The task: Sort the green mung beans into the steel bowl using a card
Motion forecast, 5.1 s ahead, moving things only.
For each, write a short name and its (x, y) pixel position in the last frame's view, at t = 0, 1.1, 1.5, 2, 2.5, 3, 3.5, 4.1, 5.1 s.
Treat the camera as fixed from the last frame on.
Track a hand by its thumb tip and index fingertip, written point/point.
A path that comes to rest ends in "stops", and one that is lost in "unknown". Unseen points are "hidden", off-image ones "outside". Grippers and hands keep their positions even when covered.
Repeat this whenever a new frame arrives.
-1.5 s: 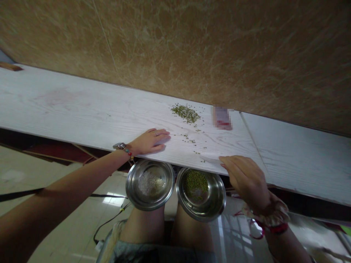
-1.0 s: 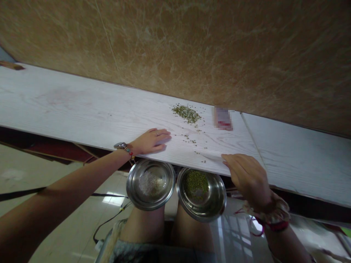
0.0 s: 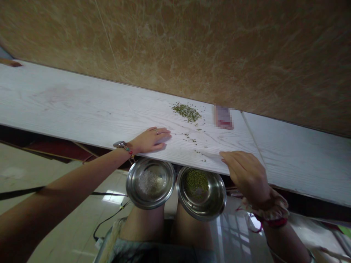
translucent plastic card: (212, 156) (211, 155) (208, 154) (209, 156) (208, 155) (205, 156) (206, 158) (208, 166) (219, 149)
left hand: (165, 145)/(170, 138) (165, 146)/(172, 145) (165, 146)/(172, 144) (165, 145)/(171, 144) (165, 145)/(171, 144) (166, 145)/(171, 144) (165, 146)/(171, 144) (164, 146)/(171, 145) (162, 147)/(175, 148)
right hand: (226, 161)/(216, 156) (226, 160)/(215, 154) (224, 159)/(214, 155) (224, 160)/(214, 157) (223, 157)/(214, 154) (219, 158)/(211, 156) (221, 161)/(212, 158) (223, 169)/(215, 168) (231, 151)/(225, 147)

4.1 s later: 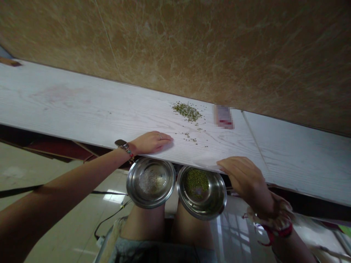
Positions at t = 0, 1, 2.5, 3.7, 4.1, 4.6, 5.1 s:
translucent plastic card: (208, 165) (219, 148) (221, 165) (227, 165) (221, 164) (221, 152) (222, 149)
left hand: (164, 145)/(172, 144) (163, 147)/(175, 147) (163, 146)/(172, 147) (167, 154)/(177, 145) stops
right hand: (224, 168)/(216, 168) (232, 151)/(226, 147) (239, 172)/(231, 167) (244, 173)/(235, 166) (236, 169)/(228, 165) (234, 156)/(228, 151) (233, 152)/(228, 148)

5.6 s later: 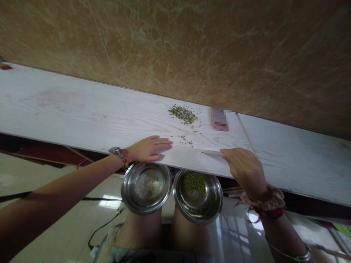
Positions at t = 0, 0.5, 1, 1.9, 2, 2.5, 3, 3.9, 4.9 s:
translucent plastic card: (213, 153) (215, 159) (218, 161) (220, 145) (215, 143) (215, 154) (215, 159) (219, 165) (214, 144)
right hand: (225, 155)/(219, 153) (229, 161)/(222, 159) (230, 166)/(225, 163) (229, 147)/(224, 144) (225, 145)/(220, 141) (229, 155)/(222, 152) (229, 162)/(221, 159) (234, 171)/(226, 167) (223, 147)/(219, 144)

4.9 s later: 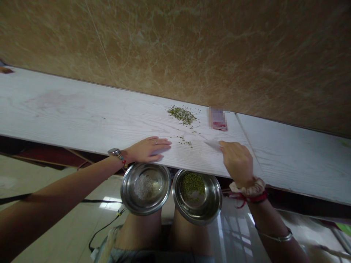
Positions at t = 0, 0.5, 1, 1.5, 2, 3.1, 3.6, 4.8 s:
translucent plastic card: (213, 145) (207, 143) (208, 147) (206, 139) (207, 138) (208, 149) (206, 155) (203, 148)
right hand: (221, 147)/(217, 144) (216, 144)/(211, 141) (217, 147)/(212, 147) (214, 138)/(210, 137) (215, 137)/(211, 136) (220, 148)/(213, 148) (220, 157)/(211, 156) (213, 148)/(208, 147)

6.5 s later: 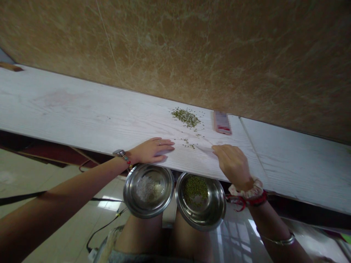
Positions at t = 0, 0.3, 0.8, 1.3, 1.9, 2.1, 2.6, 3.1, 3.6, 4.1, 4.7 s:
translucent plastic card: (205, 150) (207, 152) (209, 155) (207, 152) (205, 150) (205, 152) (205, 153) (204, 153) (206, 155) (205, 159) (206, 158)
right hand: (217, 151)/(210, 150) (219, 153)/(212, 152) (220, 156)/(214, 155) (218, 153)/(212, 152) (216, 151)/(210, 150) (217, 152)/(211, 151) (216, 154)/(209, 153) (215, 154)/(208, 152) (217, 156)/(209, 154) (218, 160)/(209, 159) (221, 160)/(213, 159)

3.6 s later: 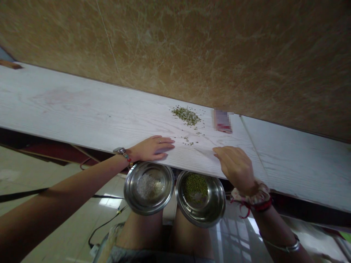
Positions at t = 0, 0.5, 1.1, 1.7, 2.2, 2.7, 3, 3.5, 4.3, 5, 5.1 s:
translucent plastic card: (206, 153) (205, 157) (206, 157) (237, 156) (236, 154) (231, 155) (225, 159) (209, 160) (188, 157) (166, 159) (166, 153)
left hand: (166, 156)/(174, 149) (166, 155)/(174, 149) (166, 155)/(173, 149) (166, 155)/(173, 148) (166, 155)/(173, 148) (163, 149)/(168, 142) (160, 149)/(166, 142) (140, 143)/(145, 135) (136, 141)/(141, 133) stops
right hand: (217, 154)/(210, 152) (218, 158)/(210, 157) (222, 158)/(214, 157) (245, 142)/(242, 139) (244, 140)/(242, 133) (243, 141)/(240, 136) (236, 145)/(232, 141) (220, 146)/(216, 142) (198, 141)/(193, 137) (172, 145)/(165, 140) (173, 143)/(166, 137)

